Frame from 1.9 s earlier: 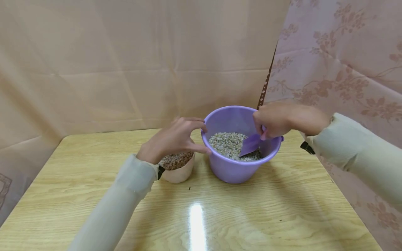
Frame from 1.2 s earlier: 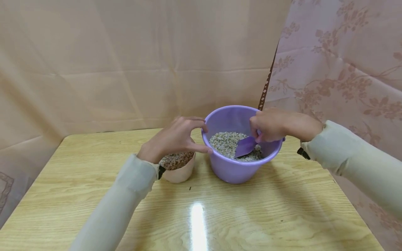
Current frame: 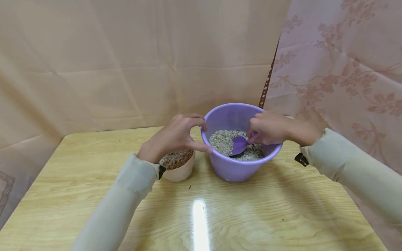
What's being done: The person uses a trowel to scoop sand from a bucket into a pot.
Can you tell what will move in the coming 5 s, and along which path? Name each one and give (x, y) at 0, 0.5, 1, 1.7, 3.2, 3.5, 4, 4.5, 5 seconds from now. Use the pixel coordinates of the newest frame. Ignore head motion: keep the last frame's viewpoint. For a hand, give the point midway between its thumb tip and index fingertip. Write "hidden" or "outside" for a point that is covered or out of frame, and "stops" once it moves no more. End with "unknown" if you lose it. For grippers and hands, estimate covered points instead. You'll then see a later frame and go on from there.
right hand: (254, 143) (250, 143) (249, 143) (249, 143) (244, 144) stops

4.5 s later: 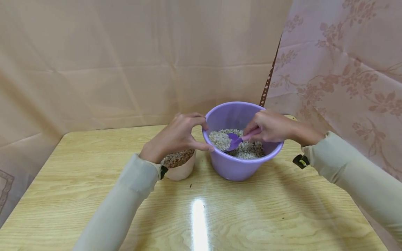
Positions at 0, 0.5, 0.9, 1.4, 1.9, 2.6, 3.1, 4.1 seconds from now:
purple trowel with pink handle: (239, 140) (240, 140) (241, 139) (241, 137) (242, 135) (244, 131) (245, 130) (246, 122)
right hand: (245, 140) (245, 140) (247, 139) (250, 137) (251, 136) (253, 133) (256, 132) (259, 124)

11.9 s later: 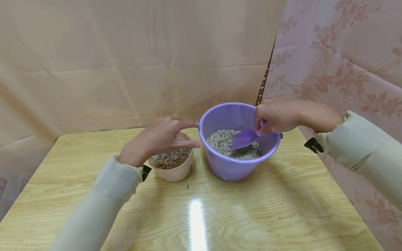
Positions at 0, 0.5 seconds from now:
left hand: (201, 136) (207, 141)

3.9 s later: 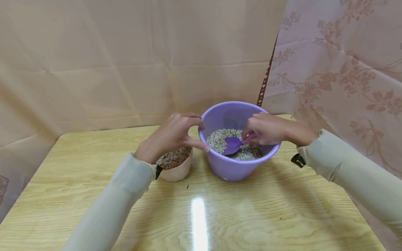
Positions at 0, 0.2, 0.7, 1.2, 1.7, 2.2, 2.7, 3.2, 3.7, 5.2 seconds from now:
purple trowel with pink handle: (239, 143) (235, 142) (235, 141) (235, 141) (235, 140) (236, 138) (236, 137) (237, 137) (237, 135) (241, 127)
right hand: (244, 144) (242, 142) (241, 142) (241, 142) (241, 141) (242, 139) (244, 138) (245, 137) (247, 136) (254, 129)

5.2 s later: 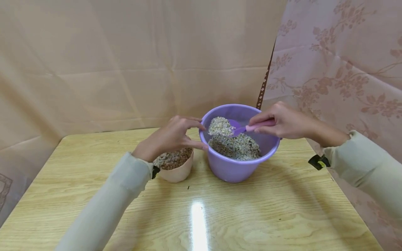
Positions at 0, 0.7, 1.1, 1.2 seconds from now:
purple trowel with pink handle: (241, 129) (243, 122) (235, 120) (233, 120)
left hand: (207, 139) (201, 138) (188, 138) (184, 139)
right hand: (253, 131) (254, 123) (248, 121) (245, 121)

